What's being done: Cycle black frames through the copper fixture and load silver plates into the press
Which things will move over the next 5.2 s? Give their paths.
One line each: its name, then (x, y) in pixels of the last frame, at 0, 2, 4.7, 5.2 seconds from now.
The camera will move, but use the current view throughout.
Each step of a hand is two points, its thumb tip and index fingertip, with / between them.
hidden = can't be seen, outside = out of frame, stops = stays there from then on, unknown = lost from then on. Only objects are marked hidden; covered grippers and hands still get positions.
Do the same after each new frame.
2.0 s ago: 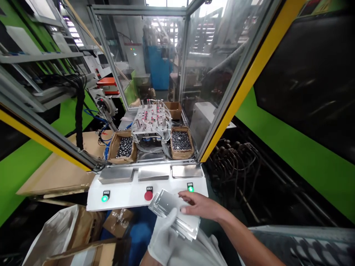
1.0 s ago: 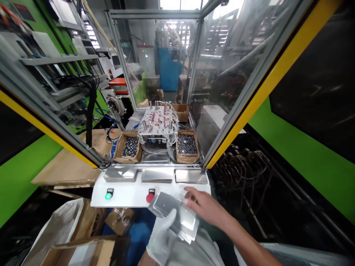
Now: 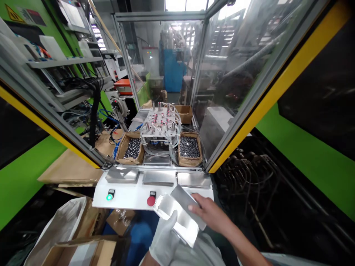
stack of silver plates: (176, 220) (160, 218) (172, 219) (158, 212)
silver plate: (185, 200) (154, 161) (155, 160) hidden
silver plate: hidden hidden (177, 214) (154, 160)
left hand: (176, 209)/(179, 198) (159, 217)/(162, 203) (165, 204)/(175, 199) (152, 211)/(152, 195)
right hand: (190, 207)/(187, 205) (162, 159)/(160, 159) (181, 210)/(179, 213) (161, 157)/(159, 156)

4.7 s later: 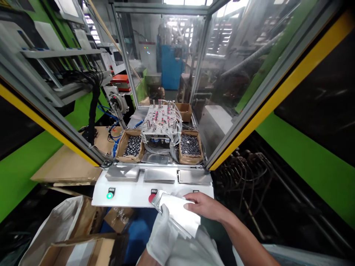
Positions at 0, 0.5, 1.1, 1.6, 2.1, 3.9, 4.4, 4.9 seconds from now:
stack of silver plates: (175, 216) (161, 209) (164, 207) (177, 210) (163, 210) (175, 208) (177, 207) (177, 210)
silver plate: (180, 211) (155, 158) (156, 157) (156, 157) hidden hidden hidden hidden
silver plate: hidden hidden hidden (182, 204) (155, 158) (159, 158) stops
left hand: (168, 202)/(177, 197) (155, 209)/(154, 193) (163, 204)/(166, 194) (175, 205)/(180, 201) (162, 208)/(166, 195) (166, 206)/(170, 200) unknown
right hand: (185, 206)/(182, 209) (163, 155)/(160, 154) (169, 182)/(167, 184) (184, 196)/(184, 204) (166, 158)/(163, 159) (188, 192)/(185, 201) (190, 190)/(187, 202) (200, 180)/(196, 178)

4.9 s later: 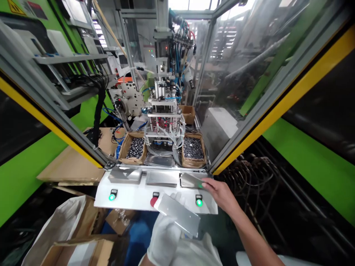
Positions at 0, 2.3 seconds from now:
stack of silver plates: (179, 215) (180, 202)
left hand: (177, 215)/(181, 216) (178, 203)/(182, 204)
right hand: (203, 184)/(198, 182) (193, 210)/(183, 203)

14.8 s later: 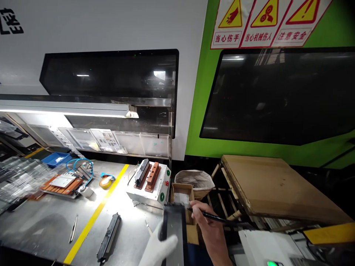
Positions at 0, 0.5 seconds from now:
black rectangular frame: (175, 233) (165, 215)
black pen-like tool: (209, 215) outside
left hand: (180, 234)/(177, 220) (162, 205)/(159, 197)
right hand: (195, 208)/(192, 210) (201, 255)/(196, 256)

